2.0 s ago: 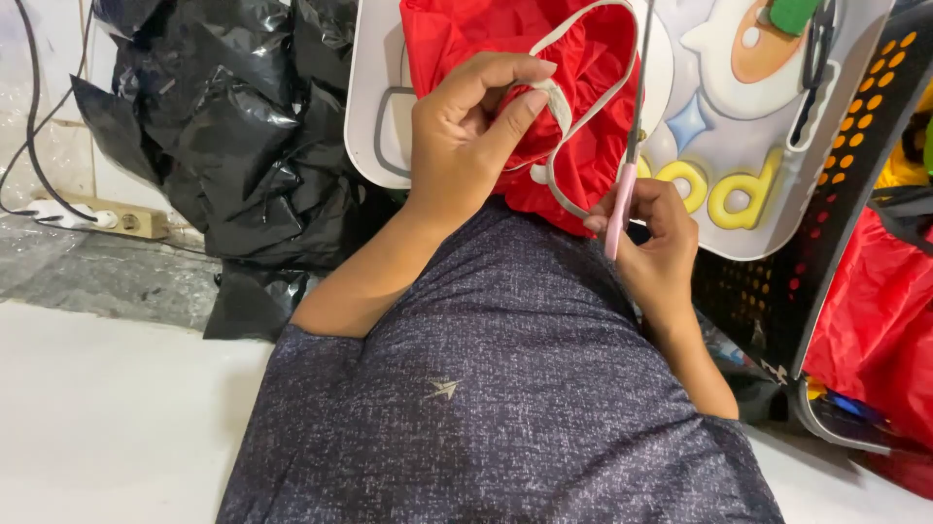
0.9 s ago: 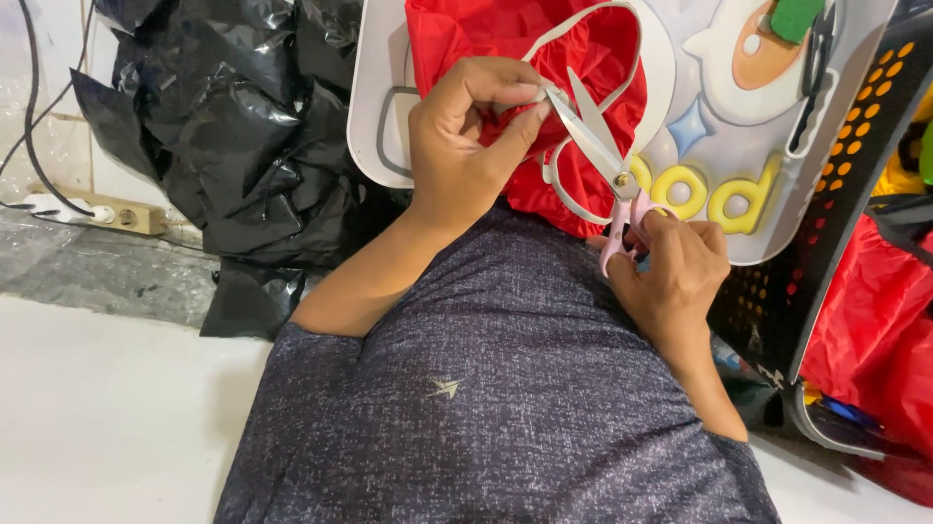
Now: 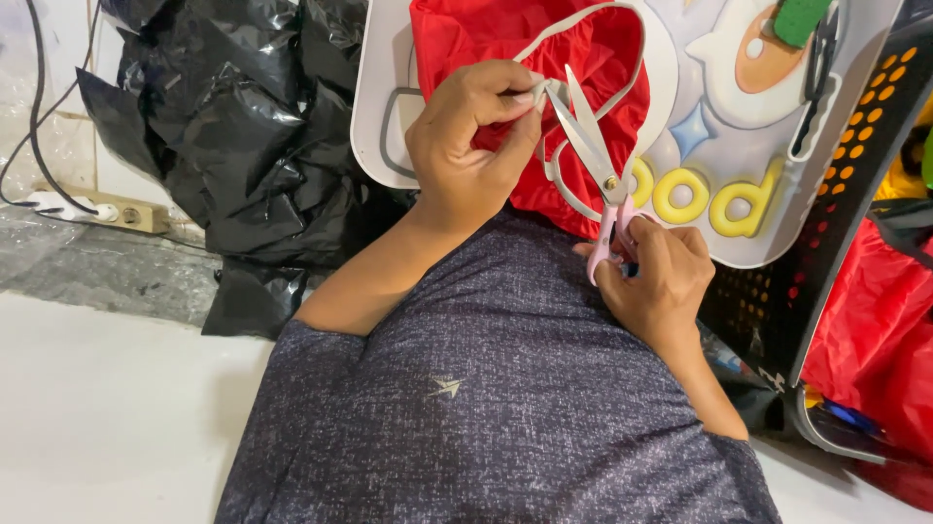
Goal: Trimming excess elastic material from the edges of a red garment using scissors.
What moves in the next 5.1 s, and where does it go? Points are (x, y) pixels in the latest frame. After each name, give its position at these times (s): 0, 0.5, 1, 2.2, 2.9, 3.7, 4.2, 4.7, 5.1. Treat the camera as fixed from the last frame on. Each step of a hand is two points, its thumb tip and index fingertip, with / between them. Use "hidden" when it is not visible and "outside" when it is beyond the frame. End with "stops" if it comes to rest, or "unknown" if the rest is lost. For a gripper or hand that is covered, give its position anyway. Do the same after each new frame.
red garment with white elastic trim: (561, 70) (575, 83) (563, 83) (563, 86) (565, 90) (563, 101) (565, 103) (568, 107) (581, 117)
pink-handled scissors: (609, 183) (586, 183) (635, 178) (625, 191) (630, 186) (643, 198) (647, 194) (716, 169) (709, 125)
left hand: (538, 105)/(521, 116) (529, 89)/(516, 105) (549, 116)/(528, 112) (552, 137)/(535, 118) (551, 145)/(531, 121) (555, 155)/(534, 132) (553, 162)/(535, 135) (557, 149)/(548, 124) (570, 127)/(581, 108)
right hand: (585, 238)/(626, 244) (559, 245)/(598, 232) (595, 240)/(639, 229) (614, 263)/(651, 225) (618, 242)/(658, 219) (641, 245)/(680, 226) (650, 232)/(683, 224) (682, 228)/(706, 211) (615, 195)/(672, 164)

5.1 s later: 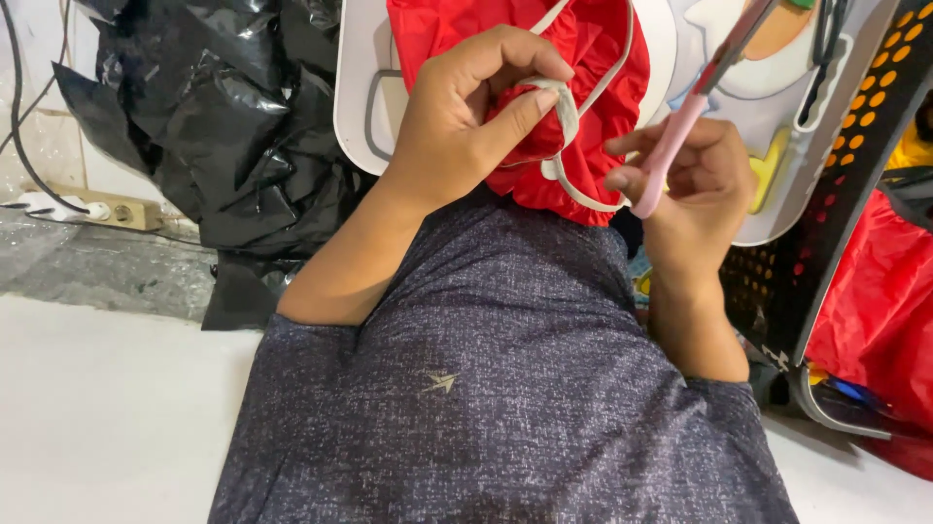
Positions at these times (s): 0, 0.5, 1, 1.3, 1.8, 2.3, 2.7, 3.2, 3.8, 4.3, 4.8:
red garment with white elastic trim: (561, 90) (565, 83) (575, 81) (557, 82) (563, 74) (563, 63) (562, 63) (557, 67) (560, 59) (561, 60) (549, 89)
pink-handled scissors: (700, 93) (681, 33) (682, 28) (687, 38) (635, 160) (616, 173) (616, 173) (628, 171) (613, 163) (622, 159) (700, 122)
left hand: (551, 102)/(561, 81) (554, 108)/(550, 102) (568, 123)/(568, 109) (570, 122)/(548, 112) (561, 98)/(544, 90) (542, 93)/(532, 85) (537, 97)/(528, 93) (542, 98)/(527, 97) (545, 113)/(532, 105) (551, 120)/(538, 109) (523, 91)/(528, 76)
right hand: (605, 172)/(663, 137) (616, 118)/(655, 85) (611, 109)/(653, 78) (614, 105)/(657, 86) (602, 233)/(645, 224) (613, 233)/(638, 222) (615, 230)/(637, 223) (607, 228)/(637, 221) (593, 210)/(639, 208) (636, 206)/(647, 213) (647, 197)/(673, 167)

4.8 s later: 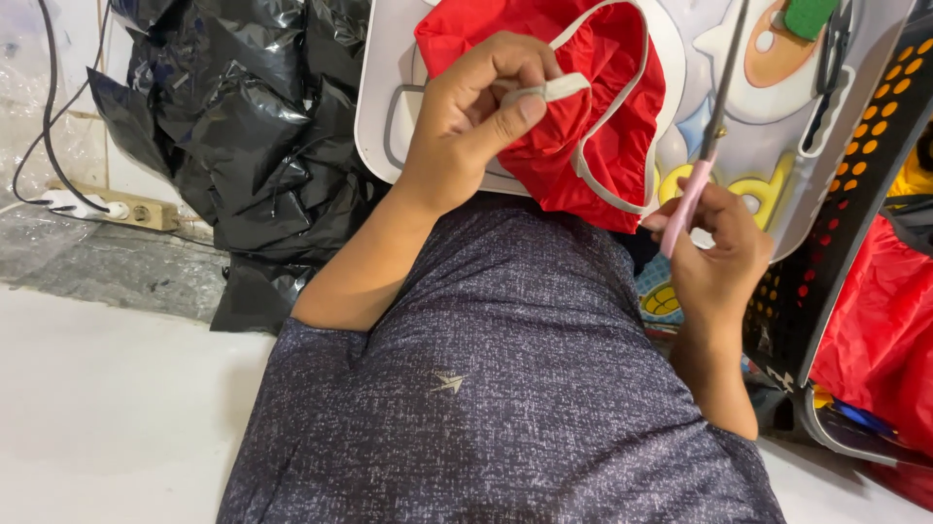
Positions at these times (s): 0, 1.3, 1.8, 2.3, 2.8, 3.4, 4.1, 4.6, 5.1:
red garment with white elastic trim: (569, 105) (566, 84) (577, 99) (576, 100) (565, 111) (572, 115) (630, 114) (646, 105) (584, 114)
pink-handled scissors: (711, 143) (686, 68) (690, 89) (714, 100) (734, 116) (731, 149) (721, 238) stops
left hand: (544, 106)/(549, 92) (570, 154)/(592, 106) (578, 146)/(569, 156) (575, 144)/(554, 160) (497, 45)/(498, 69) (522, 21)/(521, 24) (641, 144)/(622, 136) (552, 29)/(519, 26) (460, 32)/(431, 2)
right hand: (657, 213)/(684, 185) (604, 149)/(643, 115) (599, 167)/(650, 131) (601, 166)/(663, 135) (713, 187)/(747, 178) (724, 208)/(740, 210) (608, 196)/(665, 149) (911, 29)/(919, 9) (787, 93)/(787, 93)

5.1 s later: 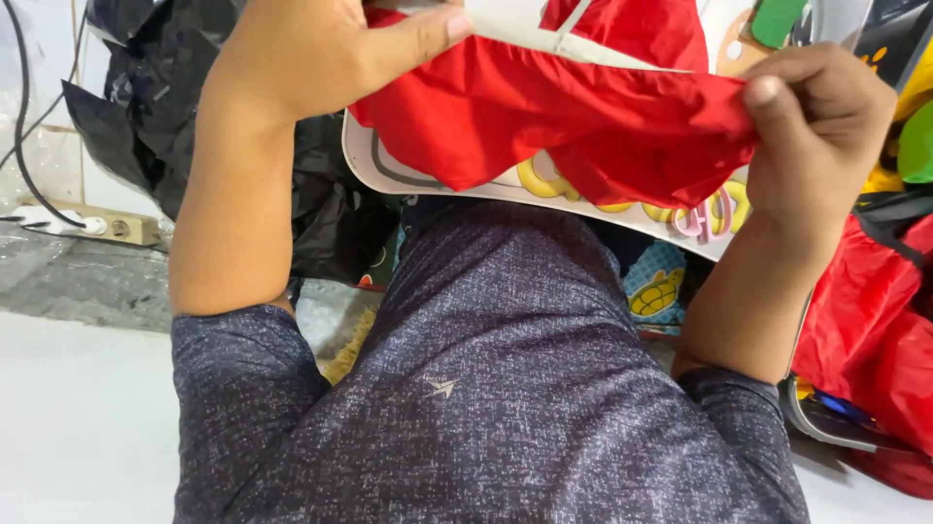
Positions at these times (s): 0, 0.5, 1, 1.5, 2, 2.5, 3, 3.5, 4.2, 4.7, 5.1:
red garment with white elastic trim: (569, 102) (599, 102) (577, 95) (566, 101) (566, 114) (568, 128) (555, 121) (545, 119) (527, 138) (527, 136) (525, 129)
left hand: (447, 21)/outside (524, 91)/(534, 77) (491, 93)/(475, 112) (479, 105)/(478, 128) (471, 129)/(462, 139) (461, 100)/(438, 96) (388, 62)/(406, 63) (328, 25)/outside (393, 286)/(401, 302) (373, 292)/(389, 308) (370, 295)/(386, 312)
right hand: (758, 80)/(759, 80) (669, 122)/(705, 79) (640, 108)/(653, 147) (645, 132)/(652, 157) (695, 103)/(691, 106) (767, 88)/(749, 99) (684, 126)/(725, 145) (510, 201)/(496, 192) (551, 182)/(543, 174) (516, 172)/(549, 148) (553, 187)/(545, 179)

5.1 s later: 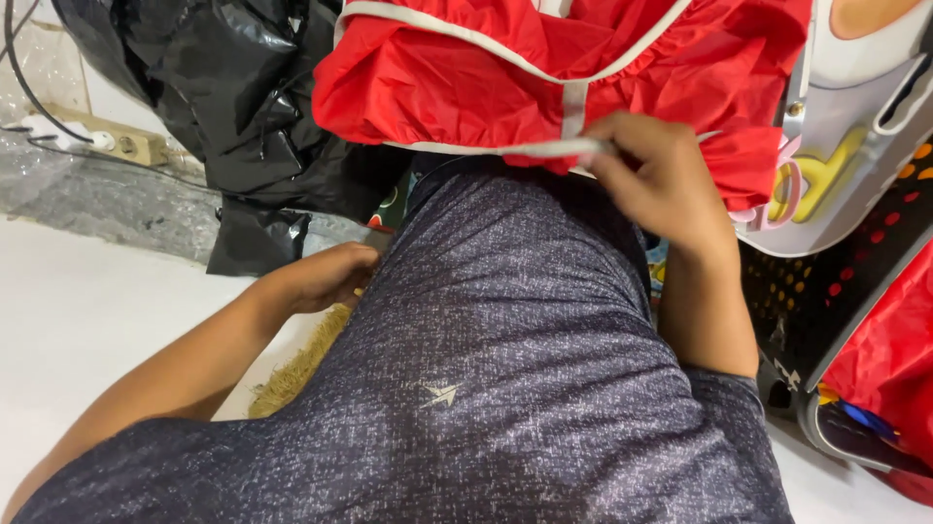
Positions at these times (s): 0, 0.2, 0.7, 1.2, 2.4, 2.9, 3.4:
red garment with white elastic trim: (561, 87) (562, 88) (561, 80) (579, 59) (572, 67) (569, 84) (546, 46)
left hand: (378, 262)/(394, 280) (384, 260)/(408, 263) (382, 267)/(408, 262) (378, 269)/(408, 265) (401, 8)/(397, 0) outside (622, 148)/(642, 78)
right hand: (587, 159)/(578, 149) (636, 90)/(614, 86) (648, 79)/(627, 75) (592, 106)/(580, 100) (721, 131)/(725, 126) (780, 98)/(767, 81) (631, 148)/(637, 124)

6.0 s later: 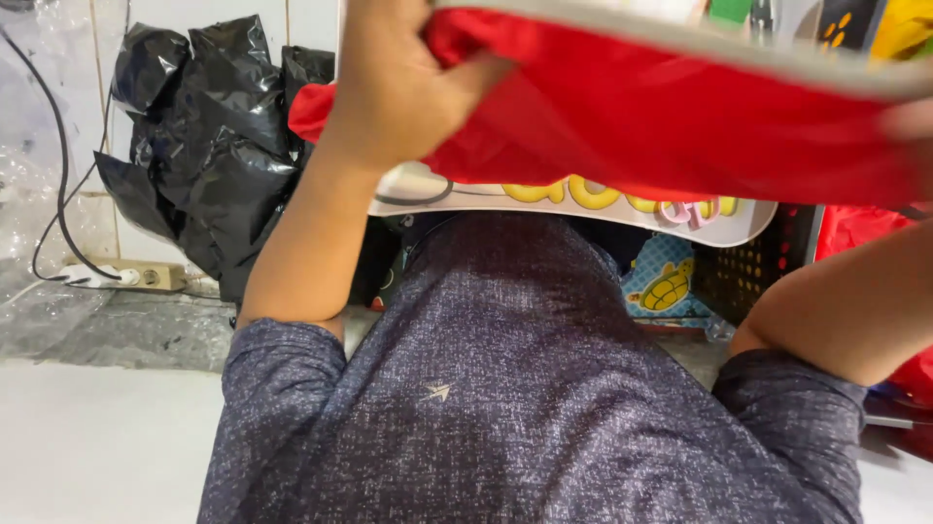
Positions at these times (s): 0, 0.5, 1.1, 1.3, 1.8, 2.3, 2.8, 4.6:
red garment with white elastic trim: (612, 109) (527, 108) (508, 108) (501, 91) (509, 119) (501, 113) (495, 121) (543, 127)
left hand: (522, 43)/(504, 16) (392, 90)/(390, 94) (416, 87)/(405, 37) (553, 182)/(551, 103) (434, 146)/(419, 138) (418, 126)/(399, 151) (405, 127)/(394, 158) (509, 140)/(477, 42)
right hand: (877, 125)/(849, 93) (713, 147)/(701, 173) (587, 147)/(598, 142) (544, 166)/(549, 156) (645, 148)/(642, 149) (682, 130)/(685, 170) (695, 134)/(678, 158) (584, 120)/(606, 112)

